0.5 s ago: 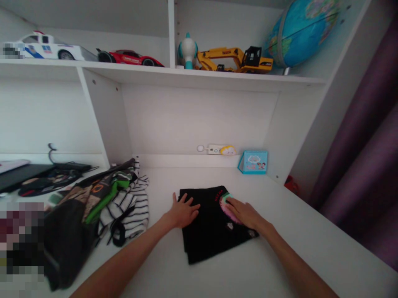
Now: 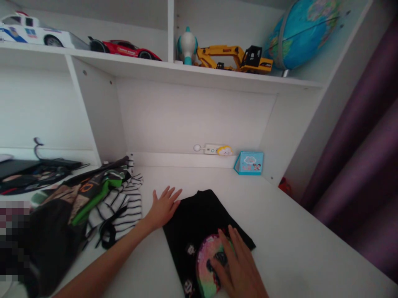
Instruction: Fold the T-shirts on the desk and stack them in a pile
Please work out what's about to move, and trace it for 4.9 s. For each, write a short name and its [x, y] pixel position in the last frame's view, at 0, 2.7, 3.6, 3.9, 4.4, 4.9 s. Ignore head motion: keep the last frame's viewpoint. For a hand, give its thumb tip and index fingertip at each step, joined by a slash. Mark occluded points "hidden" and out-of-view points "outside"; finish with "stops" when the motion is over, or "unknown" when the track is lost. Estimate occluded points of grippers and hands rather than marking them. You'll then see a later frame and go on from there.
black T-shirt with rainbow print: [204, 237] hidden [291, 241] stops
brown T-shirt with cartoon panels: [53, 228] [46, 223] [191, 213] [189, 214] [182, 225] [189, 208]
left hand: [179, 202]/[182, 191] [81, 180]/[77, 184] [179, 224]/[183, 222] [183, 210]/[183, 212] [174, 200]/[178, 190] [173, 191]/[175, 192]

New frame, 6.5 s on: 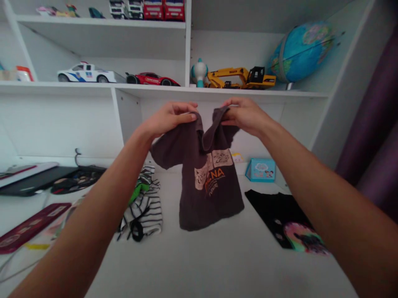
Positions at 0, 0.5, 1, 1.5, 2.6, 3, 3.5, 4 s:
brown T-shirt with cartoon panels: [205, 170] [200, 184] [205, 160] [217, 173] [206, 234] [206, 230] [203, 230] [210, 233]
right hand: [225, 114]/[221, 109] [201, 127]/[209, 136] [263, 118]/[255, 120] unknown

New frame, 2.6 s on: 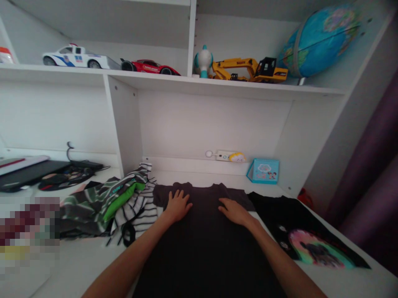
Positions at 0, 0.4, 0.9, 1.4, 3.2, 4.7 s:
brown T-shirt with cartoon panels: [205, 240] [205, 235] [202, 235] [210, 241] [218, 239] [207, 240]
left hand: [193, 205]/[190, 197] [196, 200]/[190, 190] [196, 200]/[187, 189] unknown
right hand: [219, 208]/[218, 200] [213, 197]/[217, 189] [207, 234]/[213, 215] [165, 293]/[164, 268] unknown

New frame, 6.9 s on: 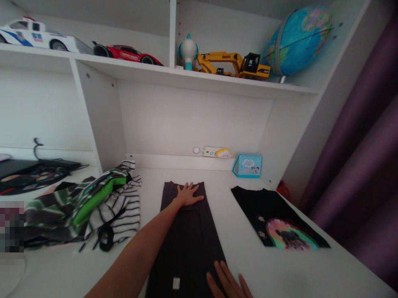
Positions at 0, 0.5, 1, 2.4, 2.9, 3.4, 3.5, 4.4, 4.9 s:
brown T-shirt with cartoon panels: [188, 236] [186, 238] [183, 242] [191, 176] [187, 229] [194, 224] [195, 222] [188, 228] [190, 227]

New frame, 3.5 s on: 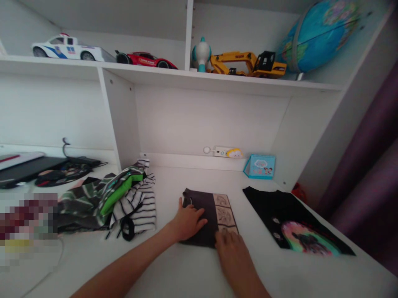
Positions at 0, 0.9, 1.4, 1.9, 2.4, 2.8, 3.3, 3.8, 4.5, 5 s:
brown T-shirt with cartoon panels: [210, 218] [202, 223] [204, 222] [204, 221] [218, 219] [287, 204] [292, 217] stops
green and gray striped T-shirt: [82, 204] [82, 204] [82, 204] [82, 204] [82, 204] [82, 204] [82, 204] [82, 204] [74, 206] [153, 185]
bright green garment: [118, 195] [118, 195] [118, 195] [118, 195] [118, 195] [118, 195] [118, 195] [118, 195] [118, 195] [129, 189]
left hand: [208, 221]/[207, 213] [196, 220]/[190, 198] [191, 213]/[184, 194] [182, 219]/[181, 202] [201, 211]/[196, 200] [267, 200]/[256, 185] [270, 214]/[258, 199] [264, 231]/[251, 206] [117, 179]/[115, 180] [192, 200]/[197, 197]
right hand: [220, 245]/[214, 235] [210, 208]/[211, 196] [216, 206]/[221, 196] [222, 213]/[224, 211] [233, 203]/[233, 203] [302, 194]/[303, 193] [308, 210]/[309, 211] [281, 208]/[284, 198] [241, 222]/[240, 214] [244, 224]/[241, 218]

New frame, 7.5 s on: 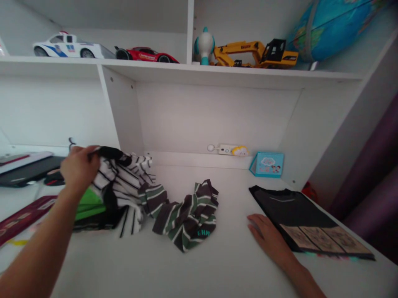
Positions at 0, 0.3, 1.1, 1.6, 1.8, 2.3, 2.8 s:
green and gray striped T-shirt: [185, 216] [185, 216] [188, 211] [211, 186] [208, 230] [202, 227] [222, 238]
white garment with black stripes: [123, 184] [86, 213] stops
bright green garment: [89, 204] [52, 221] stops
left hand: [99, 155]/[98, 149] [115, 173]/[105, 162] [184, 195]/[191, 192] [148, 143]/[158, 134] [161, 175]/[166, 164] [174, 253]/[185, 250] [177, 247]/[192, 208]
right hand: [251, 226]/[248, 220] [251, 226]/[247, 219] [209, 234]/[206, 205] [240, 161]/[234, 157] [231, 180]/[226, 176] [248, 270]/[238, 268] [255, 215]/[248, 218]

